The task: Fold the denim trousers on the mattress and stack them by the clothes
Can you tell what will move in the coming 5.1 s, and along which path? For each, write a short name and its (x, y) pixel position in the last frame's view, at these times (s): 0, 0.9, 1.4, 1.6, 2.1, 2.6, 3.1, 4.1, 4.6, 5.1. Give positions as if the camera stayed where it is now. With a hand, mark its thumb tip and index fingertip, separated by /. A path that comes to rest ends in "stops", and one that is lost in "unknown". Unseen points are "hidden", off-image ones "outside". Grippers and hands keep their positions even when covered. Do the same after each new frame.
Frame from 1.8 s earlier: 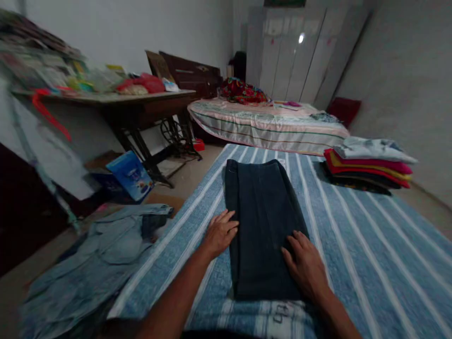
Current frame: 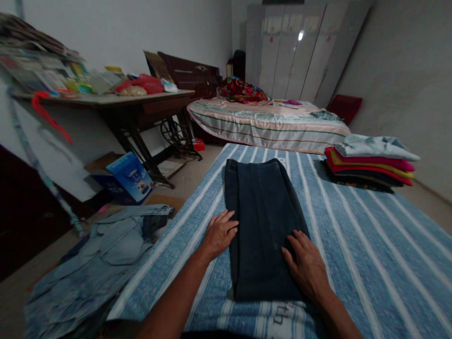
right hand: (285, 249)/(287, 238) (285, 250)/(287, 238) (285, 250)/(287, 238) (285, 249)/(287, 238) (285, 249)/(288, 237) (285, 249)/(287, 238) (293, 221)/(298, 215) (287, 215)/(293, 222) (287, 213)/(291, 219) unknown

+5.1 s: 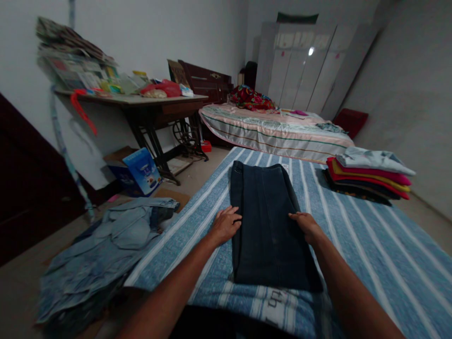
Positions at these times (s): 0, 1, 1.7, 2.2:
left hand: (239, 223)/(242, 219) (239, 222)/(242, 217) (245, 214)/(244, 220) (245, 218)/(245, 219)

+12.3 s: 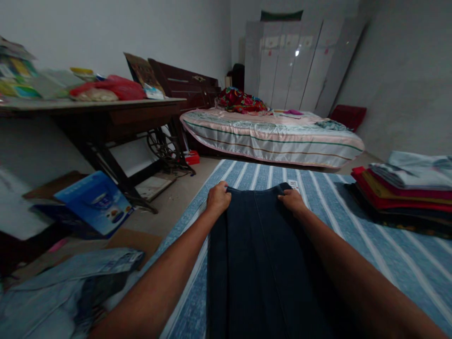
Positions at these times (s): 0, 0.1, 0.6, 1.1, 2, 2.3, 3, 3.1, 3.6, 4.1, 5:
dark blue denim trousers: (265, 262) (266, 264) (268, 272) (282, 298) (293, 309) (304, 319) (291, 308) (292, 307) (296, 322) (291, 315) outside
left hand: (228, 194)/(230, 185) (229, 194)/(231, 185) (233, 197)/(236, 189) (239, 199)/(242, 189) (302, 264)/(286, 241) (326, 302)/(306, 262) (328, 308)/(309, 268) (328, 308)/(309, 268) (326, 308)/(308, 268) (322, 309)/(307, 271) unknown

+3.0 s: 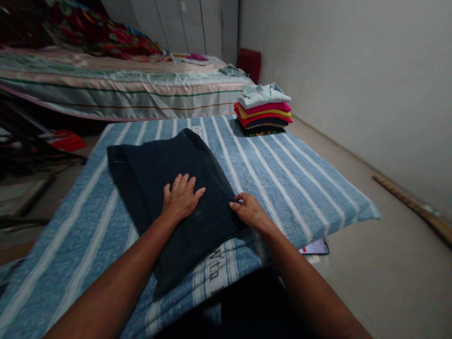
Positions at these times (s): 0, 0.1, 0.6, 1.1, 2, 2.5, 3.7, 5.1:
dark blue denim trousers: (178, 198) (179, 197) (177, 200) (179, 201) (179, 208) (180, 209) (182, 213) (186, 215)
left hand: (202, 189)/(195, 179) (202, 189)/(195, 179) (202, 189)/(195, 179) (199, 191)/(195, 181) (149, 268)/(151, 262) (170, 276)/(173, 263) (163, 294)/(159, 272) (198, 239)/(200, 215)
right hand: (230, 204)/(231, 203) (231, 204)/(232, 202) (218, 206)/(219, 198) (201, 216)/(204, 202) (204, 222)/(206, 207) (204, 222)/(206, 207) (207, 274)/(196, 251) (210, 262)/(197, 253)

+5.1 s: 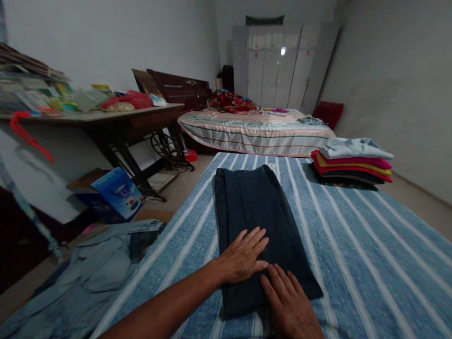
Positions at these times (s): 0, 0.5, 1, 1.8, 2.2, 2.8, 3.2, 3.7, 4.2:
left hand: (267, 266)/(270, 242) (255, 252)/(263, 234) (257, 255)/(258, 229) (255, 265)/(259, 235) (254, 263)/(259, 234) unknown
right hand: (270, 298)/(260, 280) (249, 304)/(244, 286) (255, 316)/(248, 298) (269, 310)/(253, 293) (269, 310)/(253, 294) (277, 297)/(258, 284) (265, 309)/(251, 297) (253, 299)/(244, 289) (250, 306)/(245, 292)

